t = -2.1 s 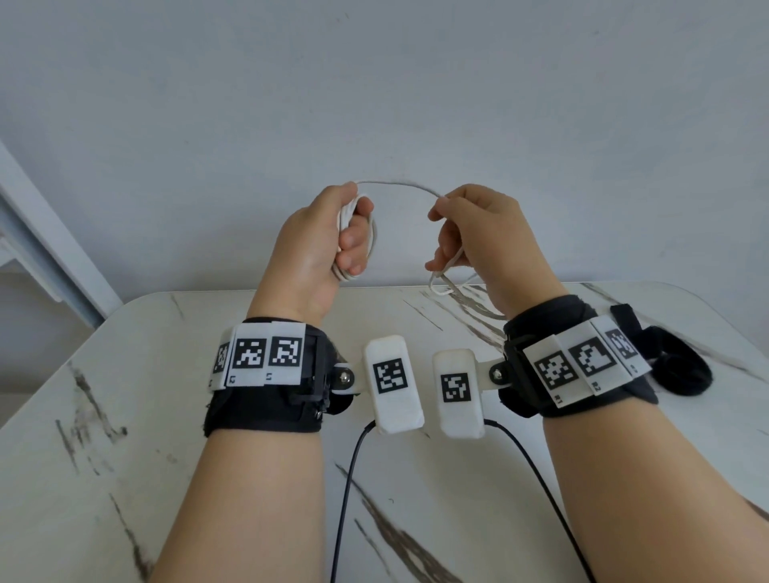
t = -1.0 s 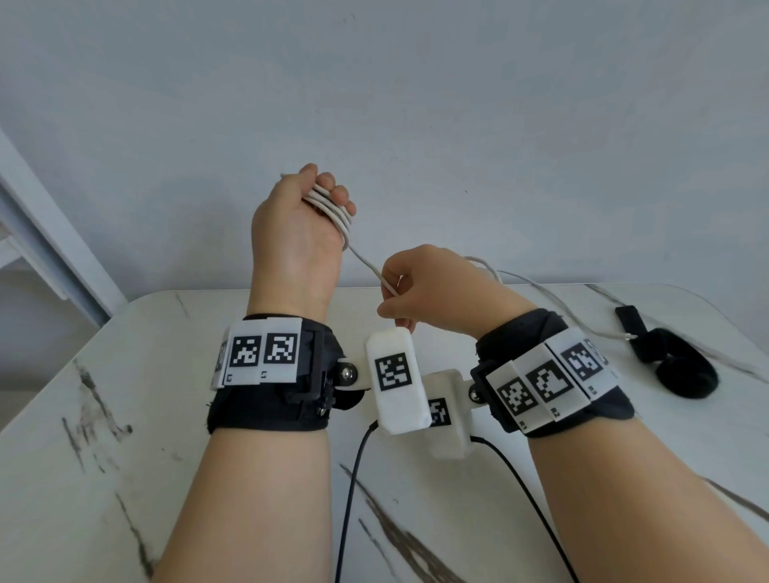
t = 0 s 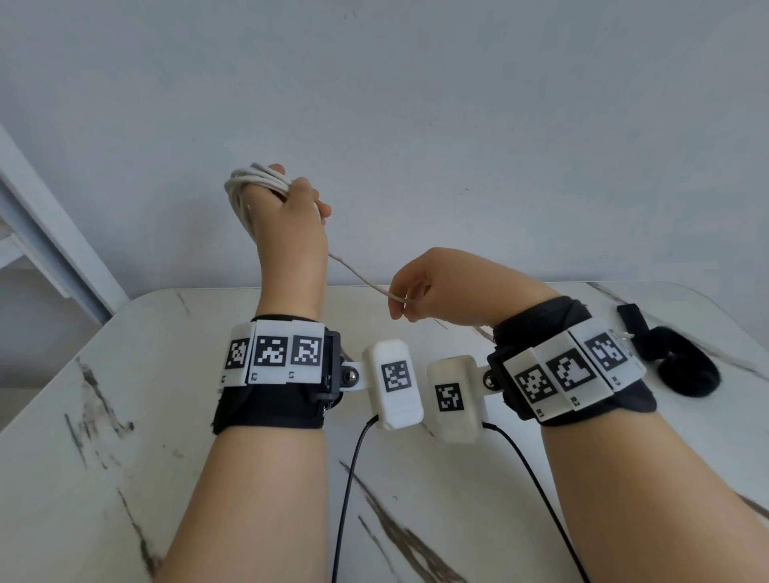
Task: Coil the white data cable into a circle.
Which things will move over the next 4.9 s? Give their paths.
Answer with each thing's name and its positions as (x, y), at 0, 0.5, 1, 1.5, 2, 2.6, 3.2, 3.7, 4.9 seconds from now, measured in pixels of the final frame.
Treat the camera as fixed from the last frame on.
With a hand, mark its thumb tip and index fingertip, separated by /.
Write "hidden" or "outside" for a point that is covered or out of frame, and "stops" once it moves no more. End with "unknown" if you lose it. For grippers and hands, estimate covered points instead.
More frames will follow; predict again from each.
white data cable: (264, 179) (322, 191) (336, 197) (285, 191) (317, 199) (284, 209) (293, 207) (282, 207) (364, 246)
left hand: (296, 189)/(285, 171) (352, 214)/(348, 200) (374, 209)/(362, 202) (320, 191)/(324, 198) (348, 206)/(345, 214) (314, 212)/(309, 215) (327, 206)/(316, 213) (309, 208)/(309, 209) (384, 211)/(387, 247)
right hand: (415, 307)/(393, 320) (421, 253)/(396, 257) (425, 238)/(424, 234) (467, 251)/(447, 257) (473, 238)/(441, 225) (406, 266)/(403, 269) (456, 256)/(444, 266) (428, 244)/(427, 253) (494, 216)/(493, 227)

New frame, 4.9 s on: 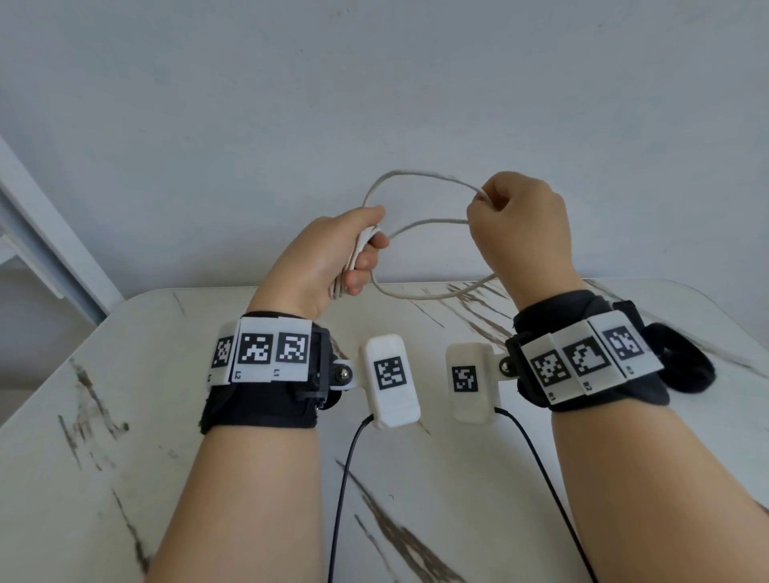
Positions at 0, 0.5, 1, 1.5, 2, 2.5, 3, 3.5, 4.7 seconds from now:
white data cable: (359, 244) (376, 216) (355, 236) (316, 206) (268, 174) (324, 190) (385, 228) (348, 178) (382, 224)
left hand: (379, 209)/(383, 245) (391, 184)/(386, 242) (309, 158)/(331, 169) (299, 184)/(296, 185) (304, 179)/(287, 164) (360, 220)/(347, 207) (425, 237)/(393, 257) (348, 182)/(365, 229) (381, 177)/(415, 198)
right hand: (490, 213)/(489, 225) (492, 255)/(456, 255) (458, 279)/(428, 295) (430, 295)/(403, 319) (438, 263)/(415, 284) (466, 216)/(430, 219) (474, 187)/(476, 194) (473, 227)/(456, 234) (447, 233)/(421, 225)

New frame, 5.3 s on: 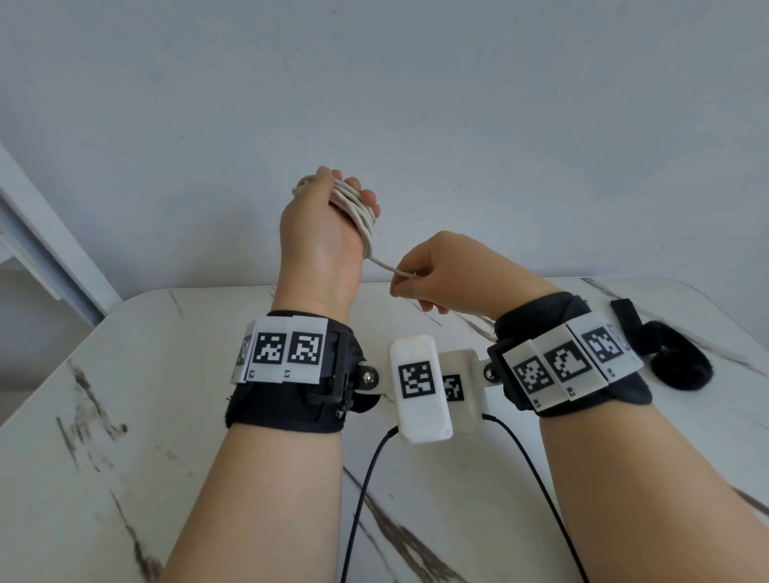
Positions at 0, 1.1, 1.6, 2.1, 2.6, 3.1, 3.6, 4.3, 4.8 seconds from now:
white data cable: (354, 210) (369, 204) (401, 232) (390, 234) (343, 210) (318, 211) (345, 204) (350, 186) (398, 254)
left hand: (328, 175)/(344, 179) (393, 212)/(392, 232) (426, 231)/(426, 266) (405, 190)/(425, 235) (339, 154)/(375, 176) (285, 150)/(322, 153) (330, 167)/(338, 172) (373, 195)/(375, 193) (425, 227)/(426, 245)
right hand: (398, 280)/(396, 294) (418, 220)/(416, 217) (443, 197)/(435, 193) (451, 198)/(426, 191) (445, 235)/(418, 227) (435, 241)/(420, 238) (390, 279)/(379, 283) (416, 211)/(422, 221) (467, 157)/(463, 152)

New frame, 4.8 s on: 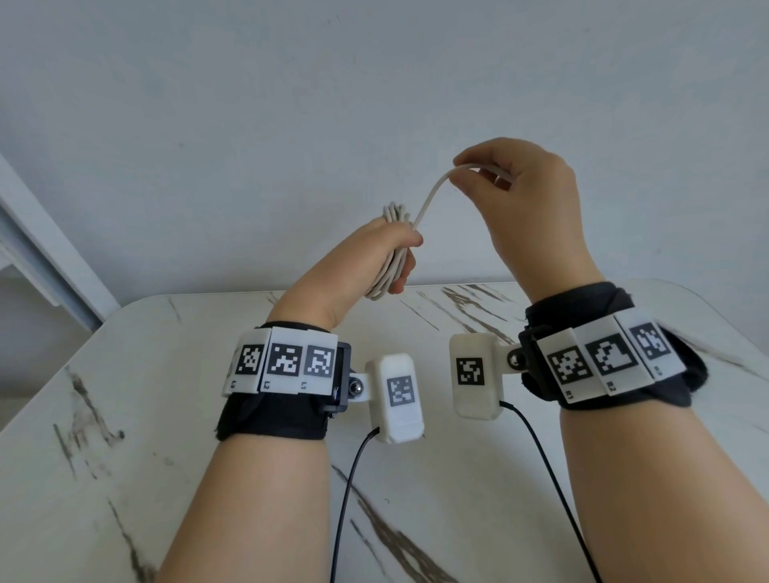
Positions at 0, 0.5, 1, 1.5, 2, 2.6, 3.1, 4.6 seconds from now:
white data cable: (393, 258) (385, 238) (383, 197) (383, 189) (404, 195) (458, 209) (500, 227) (546, 261)
left hand: (420, 232)/(421, 249) (401, 210)/(407, 251) (376, 177)/(389, 226) (367, 174)/(386, 220) (370, 181)/(395, 227) (407, 208)/(441, 245) (462, 221)/(455, 232) (485, 220)/(487, 224)
right hand: (460, 163)/(456, 157) (458, 193)/(451, 195) (431, 201)/(425, 204) (428, 202)/(422, 207) (421, 222)/(445, 219) (494, 231)/(517, 231) (542, 244)/(549, 259) (568, 306)/(569, 274)

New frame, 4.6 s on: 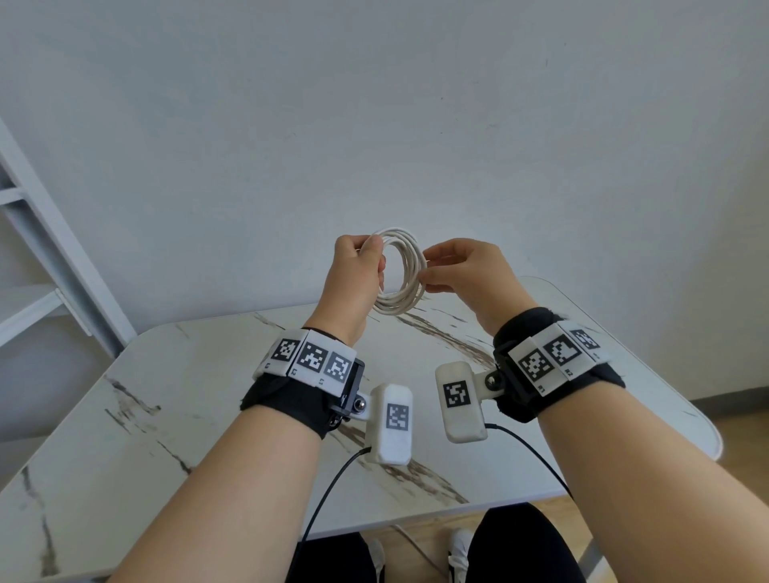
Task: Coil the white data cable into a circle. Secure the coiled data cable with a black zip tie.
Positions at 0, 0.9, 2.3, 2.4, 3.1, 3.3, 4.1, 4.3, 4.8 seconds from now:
white data cable: (408, 255) (418, 261) (415, 285) (418, 285) (467, 284) (469, 289) (434, 289) (419, 292) (388, 279)
black hook-and-loop cable tie: (518, 315) (518, 315) (518, 315) (518, 315) (518, 315) (517, 316) (492, 296) (483, 296) (441, 324)
left hand: (373, 236)/(378, 240) (378, 237)/(383, 243) (382, 245)/(379, 264) (385, 245)/(382, 264) (440, 246)/(437, 263) (441, 251)/(438, 266) (396, 262)/(405, 273) (376, 273)/(391, 279) (355, 263)/(361, 262)
right hand: (423, 276)/(424, 262) (434, 287)/(429, 265) (423, 276)/(413, 257) (425, 274)/(414, 257) (526, 285)/(513, 284) (503, 296)/(508, 297) (483, 290)/(483, 298) (463, 265)/(456, 277) (392, 308)/(405, 325)

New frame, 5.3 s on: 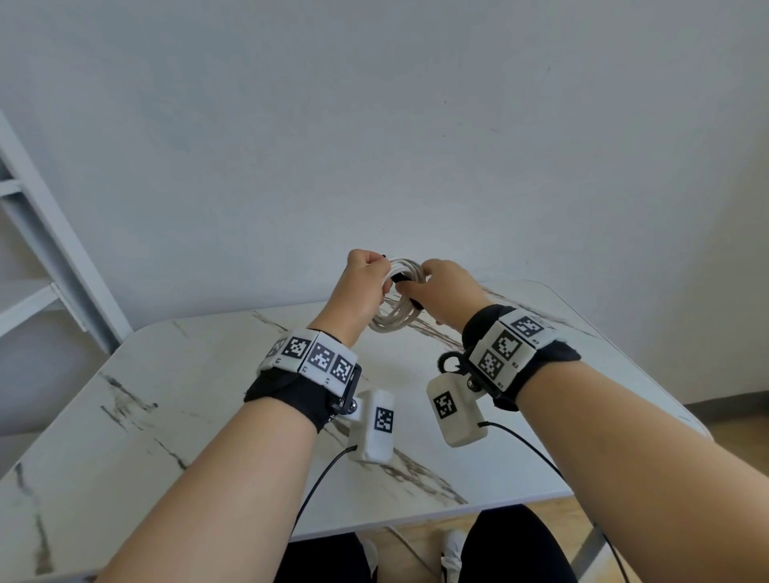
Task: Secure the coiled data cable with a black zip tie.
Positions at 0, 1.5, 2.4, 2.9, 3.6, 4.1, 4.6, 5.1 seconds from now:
white data cable: (395, 313) (423, 300) (427, 303) (387, 320) (409, 322) (434, 306) stops
black hook-and-loop cable tie: (417, 304) (419, 319) (419, 314) (389, 299) (415, 265) (418, 256) (406, 254) (408, 256)
left hand: (380, 263)/(383, 258) (411, 266)/(408, 265) (411, 282)/(412, 292) (366, 270)/(377, 282) (384, 270)/(392, 278) (418, 267)/(417, 263) (408, 262)/(404, 254) (412, 264)/(407, 261)
right hand: (399, 281)/(416, 285) (420, 263)/(414, 266) (418, 234)/(413, 237) (395, 295)/(417, 295) (432, 240)/(430, 246) (419, 278)/(430, 292) (415, 307)/(424, 317) (431, 317)/(432, 324)

